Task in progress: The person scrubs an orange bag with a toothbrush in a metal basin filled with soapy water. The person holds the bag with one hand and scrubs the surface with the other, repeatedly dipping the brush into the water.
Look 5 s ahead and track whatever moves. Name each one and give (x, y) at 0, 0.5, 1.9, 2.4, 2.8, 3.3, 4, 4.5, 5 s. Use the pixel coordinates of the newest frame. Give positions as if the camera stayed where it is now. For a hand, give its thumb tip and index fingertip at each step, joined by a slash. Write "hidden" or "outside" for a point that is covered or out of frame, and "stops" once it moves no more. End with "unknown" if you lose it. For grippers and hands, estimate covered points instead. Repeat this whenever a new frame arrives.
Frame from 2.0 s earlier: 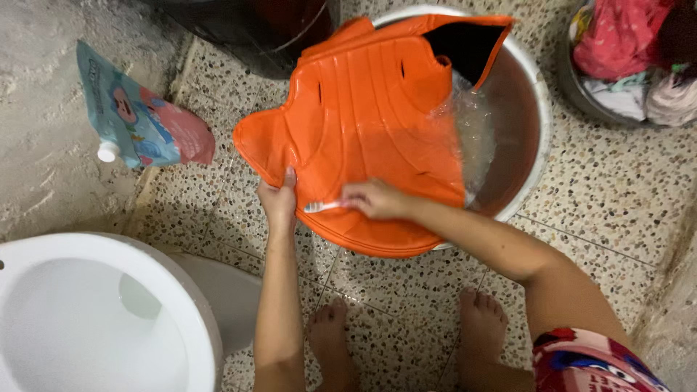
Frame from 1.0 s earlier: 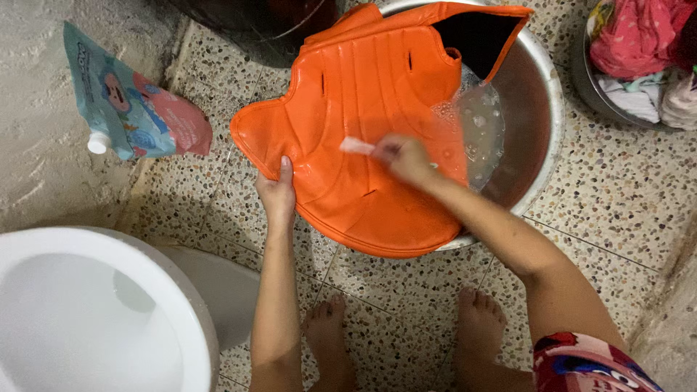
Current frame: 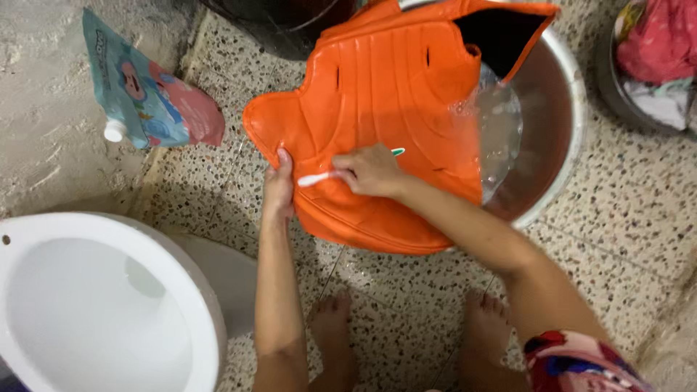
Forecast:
white and green toothbrush: (351, 167) (406, 149) (396, 138) (389, 123) (375, 132) (386, 131) (503, 114) (366, 128) (368, 137)
left hand: (282, 151)/(295, 146) (280, 151)/(291, 149) (322, 171)/(309, 147) (324, 174)/(311, 148) (322, 172)/(308, 145) (325, 174)/(313, 148) (292, 151)/(295, 138) (277, 159)/(288, 141) (280, 161)/(294, 146)
right hand: (336, 177)/(349, 175) (401, 150)/(398, 147) (370, 150)/(376, 155) (378, 125)/(381, 127) (360, 135)/(370, 139) (368, 135)/(377, 139) (488, 114)/(491, 97) (362, 127)/(355, 116) (363, 137)/(356, 139)

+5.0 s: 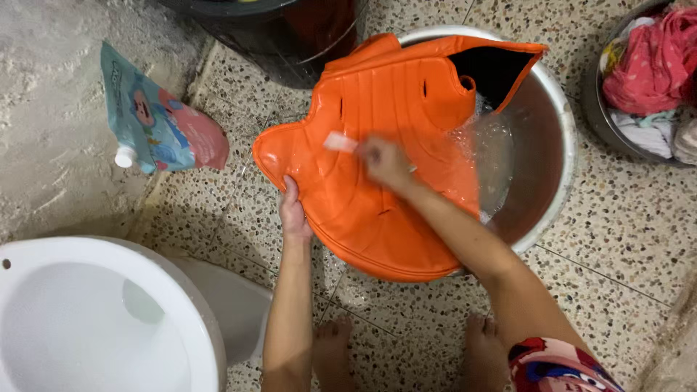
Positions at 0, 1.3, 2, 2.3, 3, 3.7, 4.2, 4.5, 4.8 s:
orange vinyl bag: (394, 155) (397, 153) (382, 157) (385, 151) (397, 153) (400, 159) (395, 157) (400, 153) (376, 144)
white and green toothbrush: (371, 154) (348, 155) (443, 114) (497, 131) (325, 182) (308, 167) (350, 131) (375, 132) (435, 125)
left hand: (287, 177)/(300, 163) (268, 182)/(292, 158) (274, 179)/(293, 159) (307, 190)/(293, 157) (243, 173)/(272, 147) (256, 172)/(277, 153) (255, 166)/(286, 148) (260, 159)/(281, 141) (250, 131)/(250, 125)
right hand: (367, 154)/(360, 156) (340, 157)/(331, 159) (435, 115)/(436, 111) (487, 127)/(483, 121) (322, 172)/(315, 175) (288, 160)/(293, 161) (335, 127)/(342, 133) (365, 137)/(369, 144) (432, 127)/(433, 126)

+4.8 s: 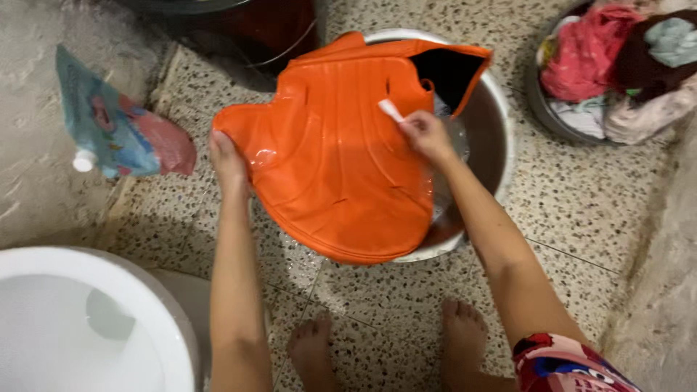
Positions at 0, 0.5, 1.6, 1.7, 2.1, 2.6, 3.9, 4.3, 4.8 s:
orange vinyl bag: (352, 144) (376, 135) (365, 132) (364, 130) (362, 132) (372, 129) (359, 130) (355, 133) (357, 126)
white and green toothbrush: (407, 125) (401, 162) (349, 160) (336, 189) (443, 164) (336, 164) (314, 172) (311, 166) (299, 155)
left hand: (226, 131)/(225, 127) (314, 194)/(297, 188) (274, 186)/(293, 177) (272, 178)/(291, 171) (292, 181)/(290, 165) (288, 201)/(289, 170) (254, 183)/(279, 167) stops
right hand: (404, 127)/(405, 127) (394, 161)/(394, 163) (342, 159)/(346, 162) (328, 190)/(335, 191) (462, 174)/(450, 172) (323, 188)/(308, 201) (305, 175)/(311, 175) (299, 170)/(302, 170) (286, 161)/(295, 159)

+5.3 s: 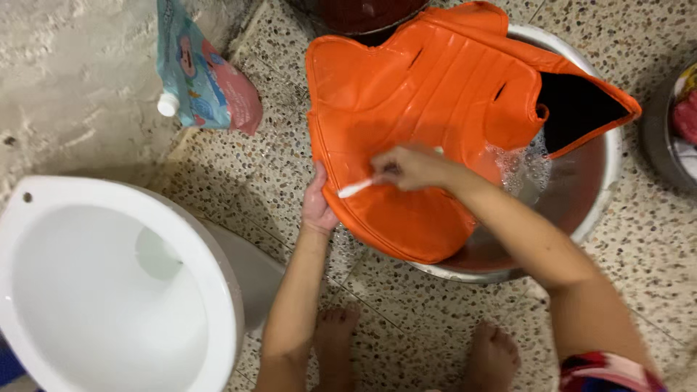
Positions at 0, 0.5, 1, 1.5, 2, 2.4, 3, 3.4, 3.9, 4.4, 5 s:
orange vinyl bag: (436, 126) (432, 128) (438, 126) (433, 127) (429, 128) (437, 129) (444, 129) (452, 124) (448, 132) (433, 132) (432, 134)
white and green toothbrush: (390, 172) (445, 174) (421, 176) (403, 181) (388, 207) (430, 174) (380, 178) (494, 201) (494, 210) (380, 199) (365, 193)
left hand: (317, 162)/(345, 152) (314, 146)/(333, 132) (361, 200)/(354, 170) (346, 208)/(356, 176) (344, 208)/(352, 172) (347, 209)/(358, 173) (335, 207)/(356, 174) (312, 164)/(322, 109) (423, 228)/(409, 206) (331, 214)/(330, 172) (290, 189)/(320, 169)
right hand: (380, 183)/(382, 180) (438, 178)/(436, 177) (424, 180)/(416, 175) (402, 186)/(403, 188) (400, 200)/(398, 203) (417, 183)/(413, 184) (386, 186)/(375, 180) (494, 204)/(490, 203) (498, 209)/(497, 210) (377, 200)/(379, 197) (351, 192)/(355, 192)

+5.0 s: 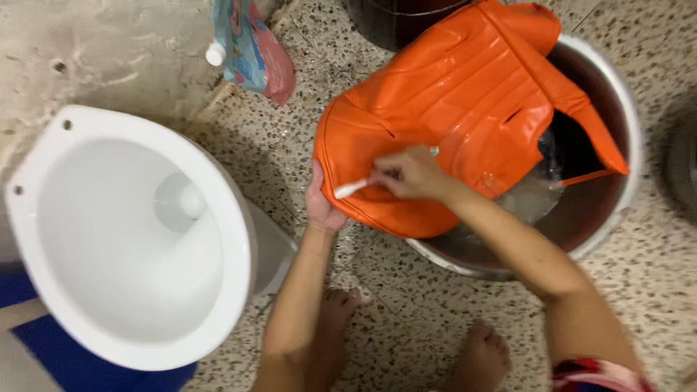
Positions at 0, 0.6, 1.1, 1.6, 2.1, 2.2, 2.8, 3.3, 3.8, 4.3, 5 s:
orange vinyl bag: (460, 122) (457, 120) (446, 124) (429, 116) (443, 121) (444, 117) (445, 118) (446, 117) (446, 117) (429, 118) (430, 123)
white and green toothbrush: (387, 172) (379, 152) (450, 203) (468, 231) (379, 176) (366, 199) (374, 169) (372, 165) (380, 164) (455, 182) (409, 193)
left hand: (312, 160)/(343, 145) (318, 162)/(347, 148) (310, 144)/(338, 133) (316, 166)/(326, 148) (306, 151)/(334, 136) (303, 148)/(332, 134) (307, 153)/(336, 140) (308, 154)/(341, 143) (300, 153)/(335, 138) (362, 208)/(356, 179) (325, 191)/(323, 153)
right hand: (373, 169)/(376, 170) (367, 148)/(374, 150) (447, 209)/(444, 210) (461, 236)/(454, 239) (370, 177)/(357, 174) (371, 208)/(350, 206) (367, 177)/(354, 175) (361, 176)/(352, 174) (367, 172)/(357, 171) (451, 179)/(448, 180) (404, 199)/(387, 196)

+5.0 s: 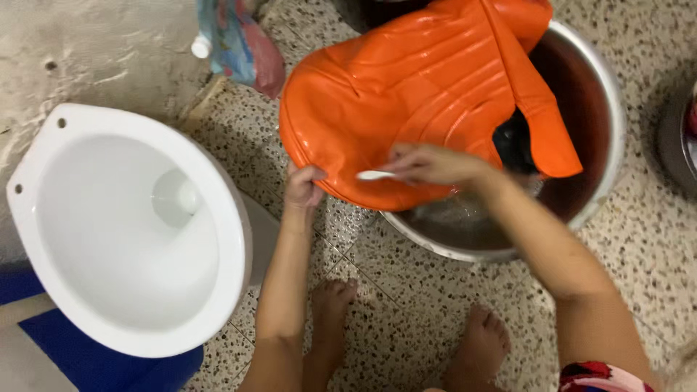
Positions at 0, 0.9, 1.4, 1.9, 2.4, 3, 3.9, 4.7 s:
orange vinyl bag: (423, 105) (432, 100) (432, 94) (427, 94) (428, 97) (434, 99) (432, 100) (424, 90)
white and green toothbrush: (403, 174) (352, 132) (365, 157) (356, 135) (361, 146) (357, 122) (472, 226) (371, 142)
left hand: (320, 174)/(319, 137) (299, 145)/(324, 129) (300, 152)/(323, 137) (301, 151)/(326, 135) (291, 155)/(315, 136) (301, 157)/(321, 140) (327, 146)/(315, 116) (326, 163)/(322, 130)
right hand: (398, 180)/(382, 178) (341, 141)/(323, 137) (348, 170)/(327, 169) (339, 144)/(321, 138) (349, 153)/(334, 149) (335, 126)/(325, 124) (453, 226)/(446, 233) (357, 140)/(350, 136)

